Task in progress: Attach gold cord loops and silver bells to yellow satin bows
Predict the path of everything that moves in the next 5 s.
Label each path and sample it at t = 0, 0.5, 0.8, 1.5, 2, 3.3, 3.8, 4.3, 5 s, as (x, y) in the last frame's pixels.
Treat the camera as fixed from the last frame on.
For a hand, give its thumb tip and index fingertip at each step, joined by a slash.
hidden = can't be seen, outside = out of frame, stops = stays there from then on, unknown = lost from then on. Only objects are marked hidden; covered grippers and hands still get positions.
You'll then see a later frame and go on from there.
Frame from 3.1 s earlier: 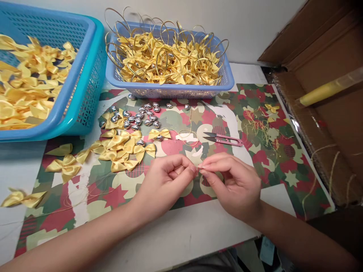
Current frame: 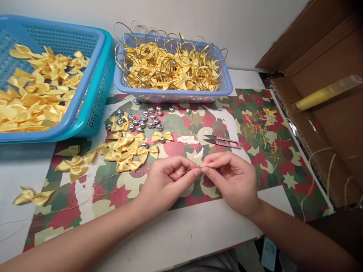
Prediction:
thin gold cord: (200, 168) (200, 167) (199, 167) (200, 165) (201, 161) (204, 170) (203, 169) (199, 167) (201, 164)
left hand: (199, 169)/(196, 177) (196, 168)/(191, 177) (194, 168)/(189, 178) (191, 162)/(190, 171) (192, 158)/(192, 166) (201, 179)/(203, 188) (197, 177)/(199, 187) (190, 179)/(188, 190) (195, 163)/(194, 172)
right hand: (203, 168)/(209, 172) (204, 168)/(211, 169) (203, 168)/(209, 172) (206, 165)/(215, 164) (207, 167)/(213, 168) (207, 167)/(213, 168) (210, 162)/(217, 164) (216, 156)/(222, 159) (210, 160)/(218, 163)

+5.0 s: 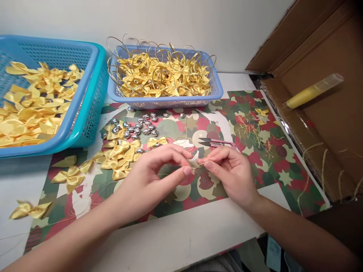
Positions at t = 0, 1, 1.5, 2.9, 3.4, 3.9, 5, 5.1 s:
left hand: (189, 166)/(188, 175) (195, 169)/(188, 183) (195, 171)/(185, 184) (193, 173)/(184, 184) (192, 171)/(184, 183) (191, 173)/(183, 183) (192, 165)/(182, 178) (192, 165)/(181, 178)
right hand: (204, 163)/(212, 165) (201, 167)/(210, 168) (202, 168)/(211, 170) (201, 168)/(209, 172) (201, 170)/(208, 173) (201, 170)/(207, 173) (191, 179)/(187, 180) (194, 174)/(194, 180)

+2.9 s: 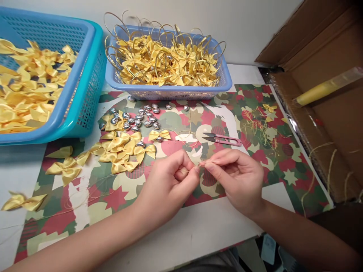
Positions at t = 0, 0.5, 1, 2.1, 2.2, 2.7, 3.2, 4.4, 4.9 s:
thin gold cord: (201, 166) (200, 166) (200, 167) (196, 168) (198, 167) (203, 163) (173, 135) (202, 167) (202, 167)
left hand: (198, 169)/(188, 180) (196, 167)/(188, 179) (195, 169)/(187, 179) (197, 161)/(185, 174) (197, 161)/(185, 174) (197, 158)/(189, 171) (118, 102)/(126, 111) (200, 167)/(190, 183) (196, 168)/(197, 179)
right hand: (206, 165)/(216, 169) (206, 166)/(214, 170) (205, 167)/(213, 170) (195, 175)/(191, 176) (199, 170)/(198, 176) (210, 161)/(210, 165) (213, 159)/(216, 167) (206, 167)/(208, 173) (204, 166)/(206, 171)

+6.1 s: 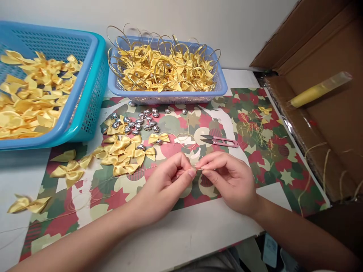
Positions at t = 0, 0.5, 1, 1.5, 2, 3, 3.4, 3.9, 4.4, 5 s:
thin gold cord: (199, 169) (197, 169) (200, 173) (201, 172) (198, 171) (197, 173) (195, 174) (191, 179) (202, 185) (199, 174)
left hand: (195, 167)/(186, 182) (194, 168)/(185, 180) (200, 169)/(189, 183) (203, 172)/(192, 185) (197, 169)/(186, 182) (194, 174)/(187, 184) (190, 167)/(182, 179) (190, 171)/(184, 183) (196, 186)/(194, 201) (194, 176)/(187, 191)
right hand: (203, 171)/(203, 177) (204, 171)/(200, 176) (204, 174)/(207, 182) (205, 173)/(210, 182) (201, 173)/(206, 179) (199, 173)/(204, 175) (197, 174)/(204, 172) (186, 207)/(171, 219) (196, 183)/(185, 182) (205, 168)/(202, 173)

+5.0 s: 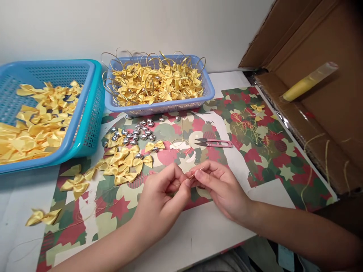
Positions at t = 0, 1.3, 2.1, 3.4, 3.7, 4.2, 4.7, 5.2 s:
thin gold cord: (191, 178) (187, 170) (195, 173) (192, 174) stops
left hand: (187, 180)/(181, 195) (174, 165)/(179, 173) (193, 177)/(194, 188) (189, 174)/(182, 190) (190, 177)/(181, 190) (191, 178)/(180, 191) stops
right hand: (195, 171)/(194, 176) (200, 164)/(200, 168) (200, 169)/(199, 175) (199, 173)/(196, 177) (199, 176)/(195, 178) (200, 176)/(195, 180) stops

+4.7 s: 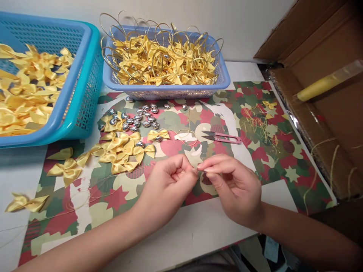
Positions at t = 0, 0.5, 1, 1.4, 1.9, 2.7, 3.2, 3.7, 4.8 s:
pink thread snips: (222, 138) (222, 138) (222, 138) (222, 138) (222, 138) (222, 138) (222, 138) (222, 138) (206, 161)
thin gold cord: (200, 171) (200, 171) (200, 172) (200, 172) (200, 172) (199, 171) (199, 170) (191, 167) (191, 162)
left hand: (197, 172)/(186, 184) (196, 174)/(186, 185) (198, 174)/(186, 185) (197, 172)/(185, 183) (198, 174)/(185, 184) (196, 176)/(185, 183) (196, 175)/(187, 182) (189, 159)/(179, 173) (191, 157)/(183, 170)
right hand: (208, 173)/(206, 179) (210, 172)/(207, 178) (209, 172)/(207, 179) (209, 172)/(207, 179) (208, 172)/(205, 179) (209, 172)/(206, 179) (208, 171)/(205, 177) (206, 156)/(204, 152) (207, 164)/(207, 171)

